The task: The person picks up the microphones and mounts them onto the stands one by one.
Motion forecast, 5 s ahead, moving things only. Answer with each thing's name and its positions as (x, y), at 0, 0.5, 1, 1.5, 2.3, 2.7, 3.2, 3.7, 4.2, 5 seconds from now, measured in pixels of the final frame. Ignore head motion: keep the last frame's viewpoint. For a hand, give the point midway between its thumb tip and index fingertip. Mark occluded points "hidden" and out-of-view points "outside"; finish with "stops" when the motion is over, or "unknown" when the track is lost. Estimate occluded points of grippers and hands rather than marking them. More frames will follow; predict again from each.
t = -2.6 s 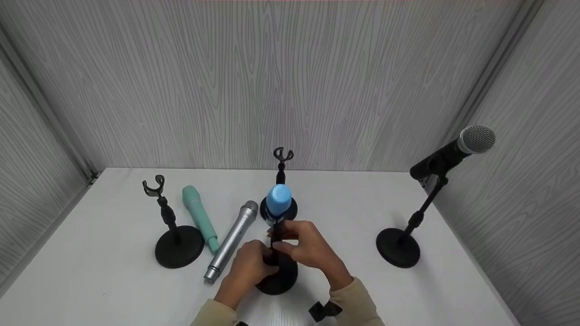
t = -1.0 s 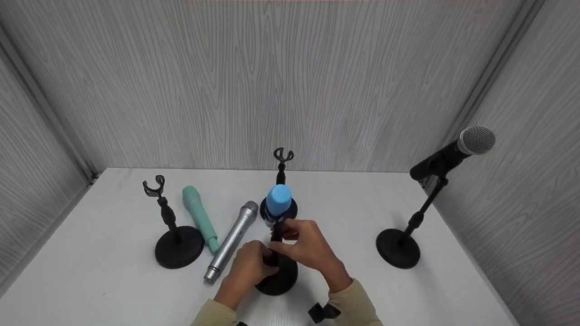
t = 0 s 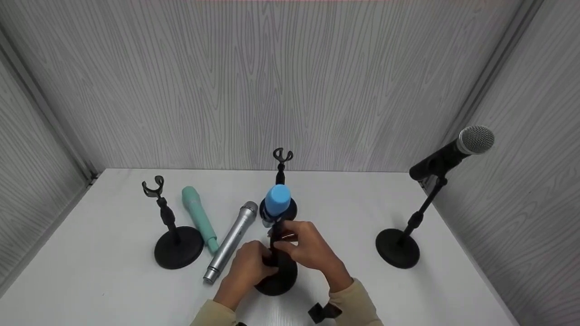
right hand: (269, 235) (268, 234) (269, 235) (268, 234) (270, 235) (270, 235) (270, 228) (270, 229) (271, 228) (270, 221)

